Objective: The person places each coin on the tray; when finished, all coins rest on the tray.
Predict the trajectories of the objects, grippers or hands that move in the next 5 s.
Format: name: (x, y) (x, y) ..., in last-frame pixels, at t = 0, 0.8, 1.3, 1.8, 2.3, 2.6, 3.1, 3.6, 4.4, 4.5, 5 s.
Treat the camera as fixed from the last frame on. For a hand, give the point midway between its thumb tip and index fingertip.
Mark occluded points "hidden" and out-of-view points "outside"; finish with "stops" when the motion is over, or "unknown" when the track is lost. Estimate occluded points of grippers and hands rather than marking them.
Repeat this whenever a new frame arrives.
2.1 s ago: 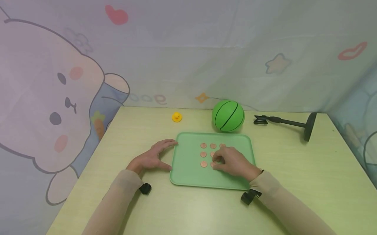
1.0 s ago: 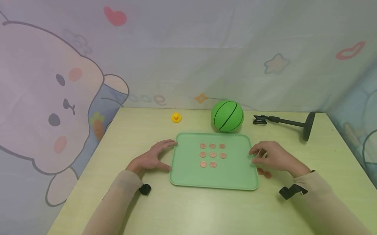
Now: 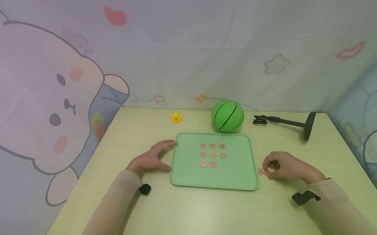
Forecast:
copper coin: (267, 173) (267, 173) (267, 172) (267, 170) (267, 170) (267, 169) (261, 162) (245, 162) (230, 165) (229, 165) (227, 165)
right hand: (260, 170) (262, 169) (259, 169) (257, 168) (259, 168) (259, 167) (254, 160) (239, 160) (226, 163) stops

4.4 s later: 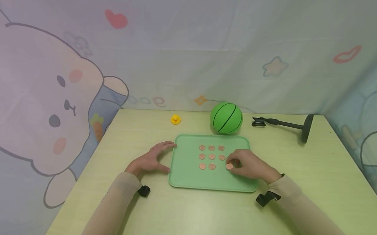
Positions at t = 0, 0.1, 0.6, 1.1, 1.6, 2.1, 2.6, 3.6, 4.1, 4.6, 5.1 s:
right hand: (225, 164) (224, 165) (222, 165) (220, 164) (220, 165) (221, 165) (237, 157) (253, 169) stops

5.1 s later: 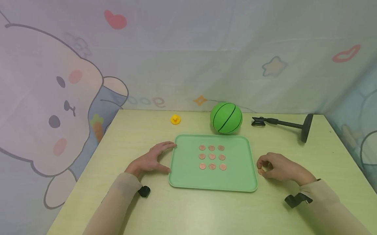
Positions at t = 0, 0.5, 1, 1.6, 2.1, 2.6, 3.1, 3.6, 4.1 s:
copper coin: (261, 172) (261, 172) (261, 171) (262, 171) (260, 162) (239, 163) (215, 170) (205, 176) hidden
right hand: (254, 168) (254, 168) (254, 168) (253, 168) (252, 160) (234, 161) (212, 168) (204, 173) unknown

